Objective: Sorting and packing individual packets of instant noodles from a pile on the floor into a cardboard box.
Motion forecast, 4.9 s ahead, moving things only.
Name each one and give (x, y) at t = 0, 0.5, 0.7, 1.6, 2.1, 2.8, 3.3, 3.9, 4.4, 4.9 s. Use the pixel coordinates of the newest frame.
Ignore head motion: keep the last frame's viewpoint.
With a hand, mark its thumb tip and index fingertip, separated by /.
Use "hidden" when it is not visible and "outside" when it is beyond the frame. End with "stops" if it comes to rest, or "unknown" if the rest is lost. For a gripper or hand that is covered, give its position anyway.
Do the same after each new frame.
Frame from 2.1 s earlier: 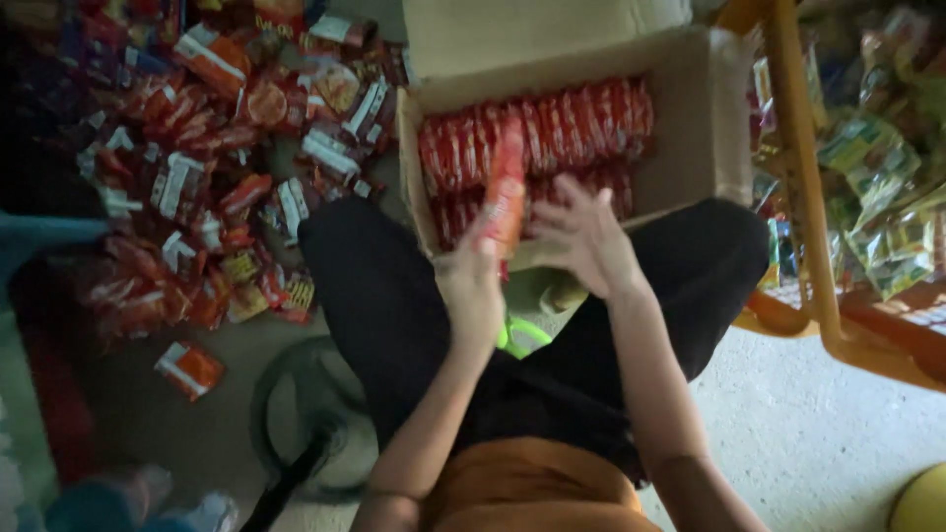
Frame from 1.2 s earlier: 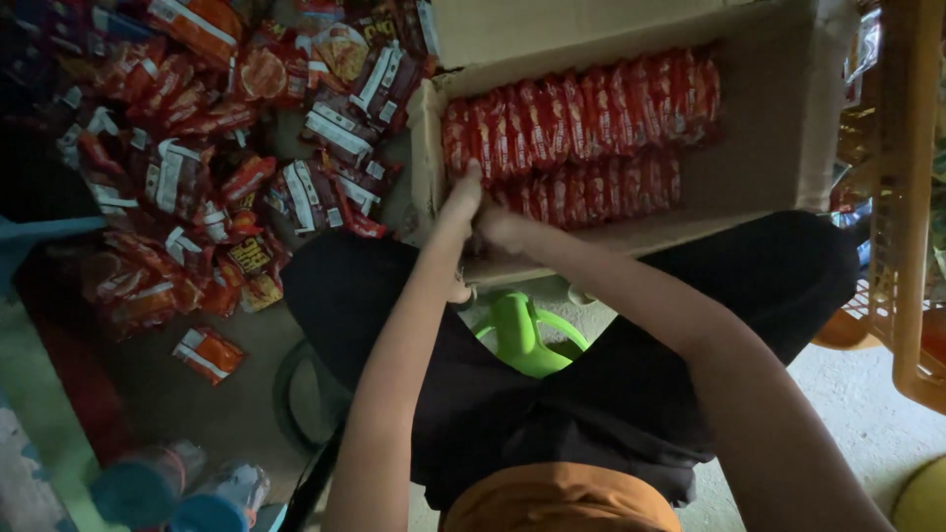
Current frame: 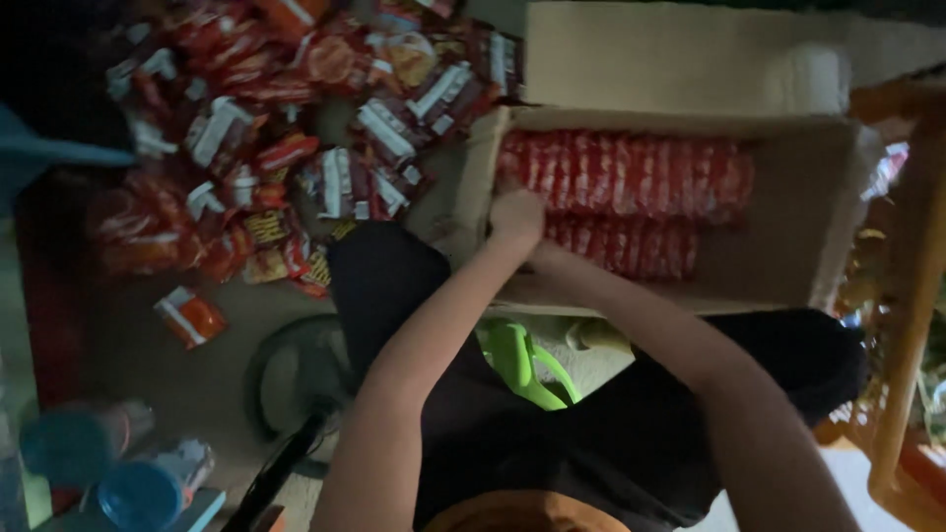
red Pancit Canton noodle packet: (334, 62) (334, 62) (353, 122) (386, 143) (529, 276) (582, 374) (583, 326) (563, 325) (598, 261) (531, 252)
left hand: (524, 211)/(515, 213) (350, 143)/(349, 142) (336, 140)/(323, 121) (314, 122)/(297, 101) (528, 325)/(529, 275) (602, 451)/(602, 383) (545, 360)/(556, 354) (574, 351)/(557, 351) (642, 292)/(624, 286) (521, 255)/(518, 235)
right hand: (521, 251)/(517, 221) (374, 135)/(371, 126) (356, 135)/(359, 134) (344, 142)/(347, 126) (583, 245)/(573, 250) (644, 371)/(649, 365) (722, 338)/(697, 340) (667, 344)/(653, 343) (583, 355)/(680, 329) (537, 276)/(535, 280)

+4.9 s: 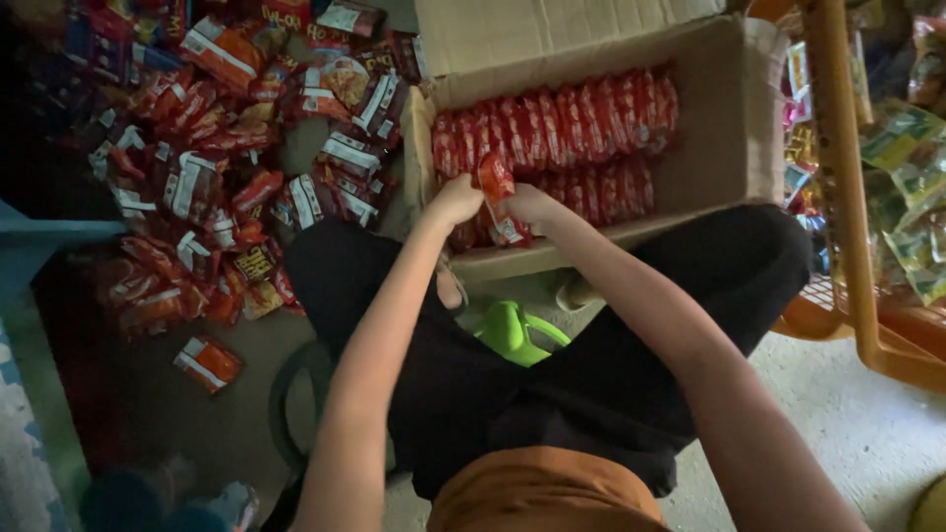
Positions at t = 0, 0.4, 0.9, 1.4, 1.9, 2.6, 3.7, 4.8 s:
red Pancit Canton noodle packet: (500, 198) (486, 219) (486, 223) (496, 223) (491, 228) (486, 242) hidden hidden
left hand: (475, 193)/(471, 177) (479, 185)/(463, 177) (488, 187)/(473, 181) (475, 234)/(489, 202) (460, 252)/(476, 201) (476, 169)/(477, 166) (244, 201)/(233, 189) (270, 195)/(259, 170)
right hand: (495, 210)/(496, 215) (478, 226)/(490, 231) (476, 228)/(487, 211) (465, 243)/(460, 239) (473, 263)/(467, 260) (485, 212)/(471, 231) (293, 201)/(285, 174) (339, 237)/(314, 221)

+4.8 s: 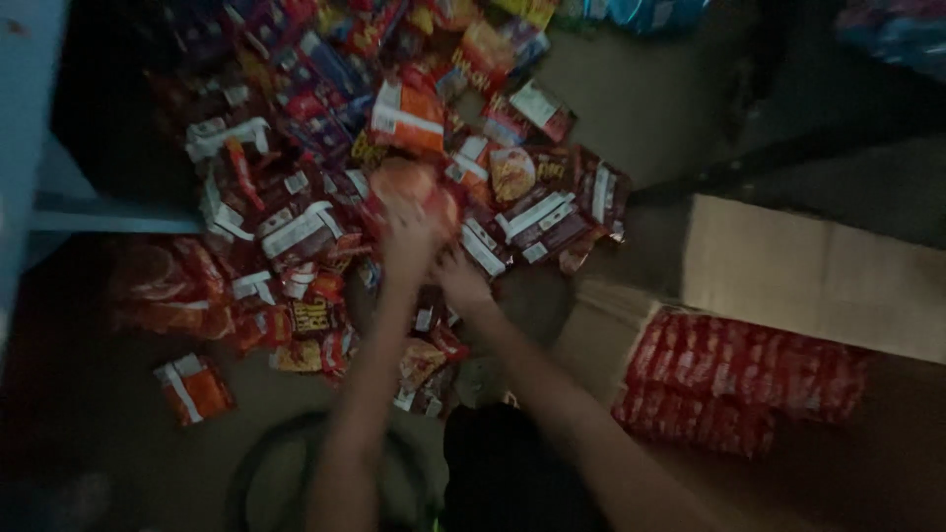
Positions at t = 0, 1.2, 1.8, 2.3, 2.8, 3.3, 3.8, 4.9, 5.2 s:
red Pancit Canton noodle packet: (412, 195) outside outside outside outside (719, 530) outside (665, 388) (634, 392)
left hand: (413, 226)/(416, 199) outside outside outside outside/(738, 513) outside/(725, 516) outside (676, 404)/(674, 372) (635, 391)/(631, 385)
right hand: (448, 286)/(428, 260) outside outside outside outside outside outside (667, 375)/(656, 371) (635, 395)/(624, 399)

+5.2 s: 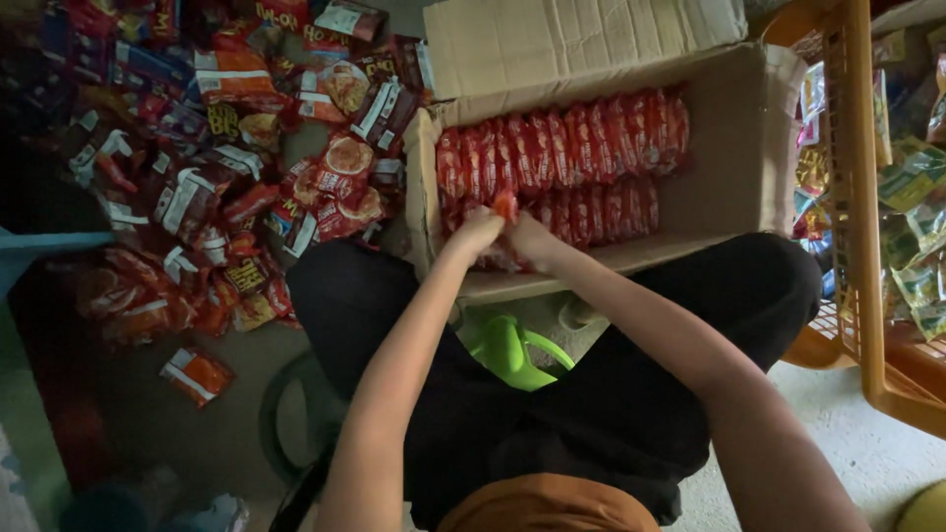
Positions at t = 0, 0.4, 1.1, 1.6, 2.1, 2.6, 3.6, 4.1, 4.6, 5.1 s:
red Pancit Canton noodle packet: (343, 166) (343, 166) (343, 166) (343, 166) (343, 166) (313, 167) (412, 302) (591, 359) outside outside
left hand: (502, 223)/(507, 222) (494, 221)/(492, 232) (499, 220)/(485, 210) (432, 187)/(421, 163) (344, 201)/(336, 204) (340, 188)/(309, 200) (401, 284)/(408, 282) (518, 362)/(528, 376) (567, 364)/(584, 382) (610, 427)/(604, 415)
right hand: (500, 225)/(496, 235) (484, 235)/(490, 221) (484, 231)/(486, 239) (478, 219)/(491, 207) (334, 215)/(347, 188) (359, 218)/(333, 175) (453, 293)/(438, 262) (588, 311)/(605, 296) (601, 492)/(578, 487) outside

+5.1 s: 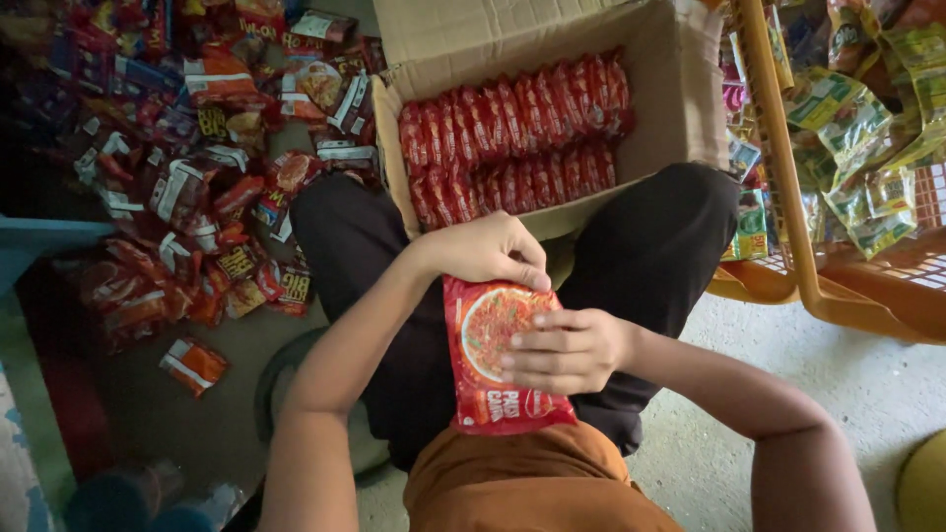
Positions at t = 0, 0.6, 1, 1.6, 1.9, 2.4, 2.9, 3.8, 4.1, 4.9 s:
red Pancit Canton noodle packet: (506, 355) (499, 359) (503, 372) (508, 359) (517, 355) (523, 323) (510, 164) (504, 196) (504, 196) (496, 194)
left hand: (541, 291)/(540, 291) (533, 267)/(528, 269) (542, 282)/(532, 284) (531, 251)/(518, 248) (503, 292)/(484, 291) (497, 222)/(486, 241) (485, 183)/(467, 163) (486, 202)/(488, 160) (494, 206)/(492, 151) (485, 214)/(468, 172)
right hand: (539, 376)/(508, 373) (526, 390)/(501, 388) (532, 399)/(506, 401) (534, 394)/(515, 390) (537, 387)/(526, 389) (546, 347)/(542, 337) (507, 167)/(525, 168) (486, 182)/(498, 183) (488, 184)/(491, 200) (488, 154)/(523, 174)

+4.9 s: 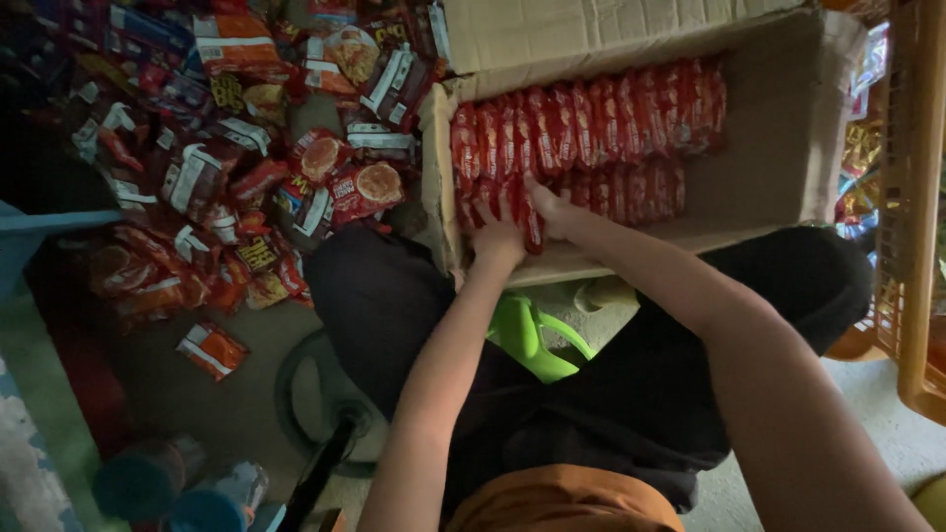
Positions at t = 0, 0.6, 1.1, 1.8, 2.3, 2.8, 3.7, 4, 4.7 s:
red Pancit Canton noodle packet: (367, 191) (367, 191) (367, 191) (342, 187) (363, 227) (559, 447) (614, 485) (603, 492) (580, 442)
red Pancit Canton noodle packet: (319, 157) (319, 157) (308, 177) (303, 169) stops
left hand: (514, 240)/(498, 188) (520, 218)/(495, 173) (327, 201)/(309, 193) (329, 178)/(334, 182) (349, 302)/(344, 301) (566, 386)/(550, 376) (611, 414)/(613, 384) (683, 438)/(654, 412) (649, 348)/(636, 346)
right hand: (525, 171)/(560, 190) (509, 215)/(514, 195) (328, 177)/(340, 176) (365, 202)/(332, 161) (413, 230)/(371, 214) (586, 435)/(565, 471) (638, 497)/(617, 512) (643, 505)/(615, 508) (613, 486)/(594, 498)

